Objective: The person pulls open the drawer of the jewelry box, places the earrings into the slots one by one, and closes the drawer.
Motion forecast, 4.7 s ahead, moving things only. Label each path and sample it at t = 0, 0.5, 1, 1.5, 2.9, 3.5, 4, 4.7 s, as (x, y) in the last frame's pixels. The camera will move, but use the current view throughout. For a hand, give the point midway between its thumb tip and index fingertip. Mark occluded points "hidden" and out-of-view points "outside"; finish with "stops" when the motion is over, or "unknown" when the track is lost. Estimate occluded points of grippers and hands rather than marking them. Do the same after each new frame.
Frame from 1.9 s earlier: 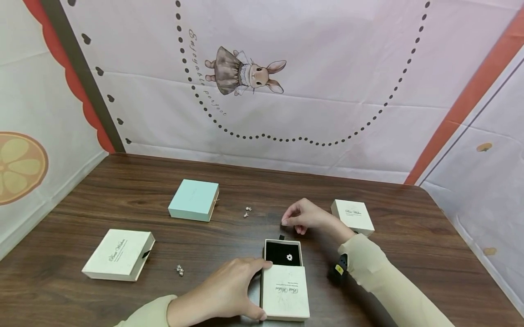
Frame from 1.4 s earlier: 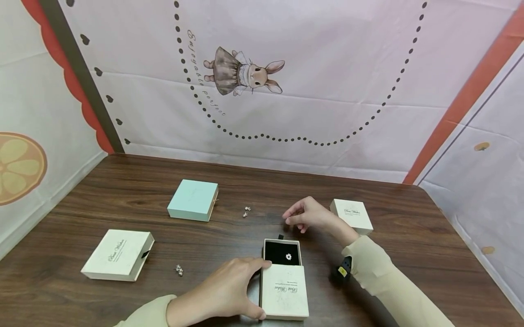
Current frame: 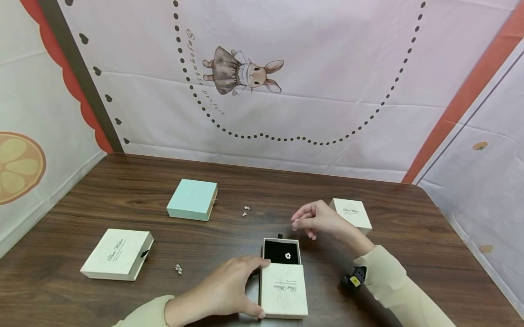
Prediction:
heart-shaped stud earring: (294, 224) (297, 224) (295, 231) (288, 239) (276, 249) stops
right hand: (290, 225) (291, 226) (289, 235) (282, 243) (271, 255) stops

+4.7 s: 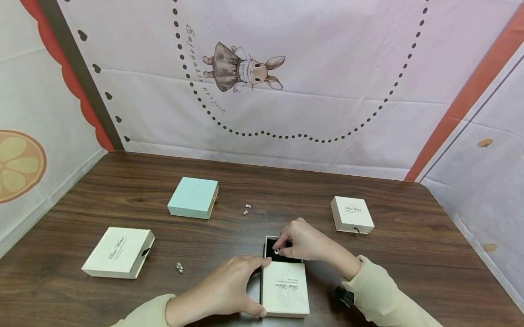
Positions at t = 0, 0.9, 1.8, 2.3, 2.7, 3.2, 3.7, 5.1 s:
right hand: (274, 251) (290, 240) (297, 243) (297, 245) (298, 247) (299, 250) (300, 254) (304, 264)

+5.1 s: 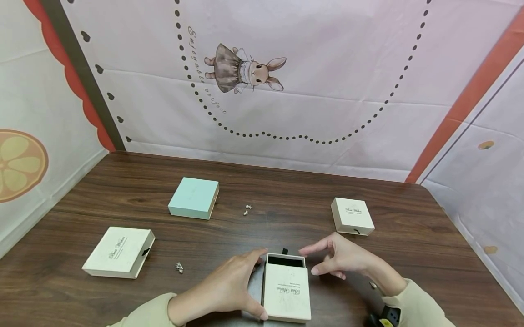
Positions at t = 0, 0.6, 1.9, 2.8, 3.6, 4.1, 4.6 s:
cream jewelry box with drawer: (287, 288) (287, 290) (288, 290) (298, 273) stops
left hand: (265, 283) (265, 285) (266, 291) (249, 273) (202, 249) (169, 237) (135, 234)
right hand: (304, 265) (304, 269) (303, 273) (279, 258) (227, 246) (195, 244) (175, 238)

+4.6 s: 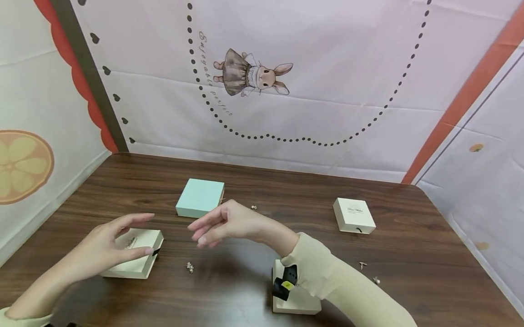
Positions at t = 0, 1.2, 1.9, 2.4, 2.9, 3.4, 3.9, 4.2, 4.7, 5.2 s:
left hand: (148, 234) (135, 247) (133, 246) (127, 249) stops
right hand: (190, 237) (156, 248) (154, 255) (155, 256) (161, 258) (169, 259) (175, 260) (179, 260) (184, 260) (187, 261)

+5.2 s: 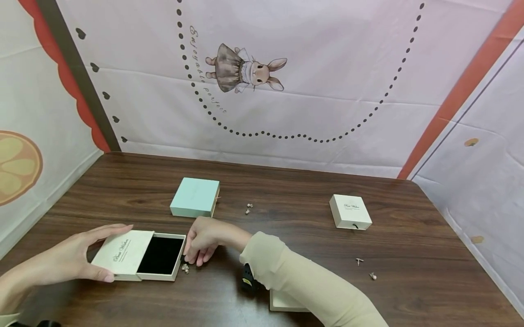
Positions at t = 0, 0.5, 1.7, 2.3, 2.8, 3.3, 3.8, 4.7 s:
flower-shaped stud earring: (184, 267) (185, 268) (193, 254) (191, 245) (194, 254) (198, 252) (202, 251) (184, 242)
right hand: (182, 261) (182, 263) (191, 254) (188, 246) (194, 254) (196, 249) (200, 250) (178, 242)

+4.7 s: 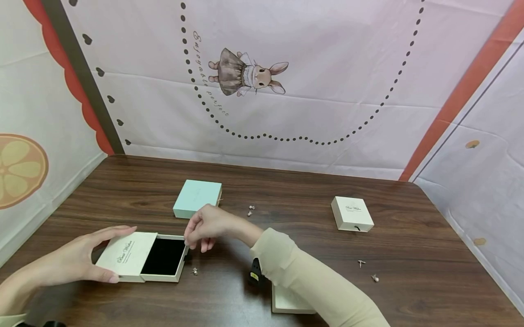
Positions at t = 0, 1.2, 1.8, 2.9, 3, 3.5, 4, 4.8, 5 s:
flower-shaped stud earring: (187, 243) (165, 249) (165, 246) (162, 250) (162, 250) (165, 252) (169, 250) stops
right hand: (181, 244) (160, 249) (159, 251) (154, 253) (155, 254) (158, 254) (160, 251) (168, 241) (175, 237)

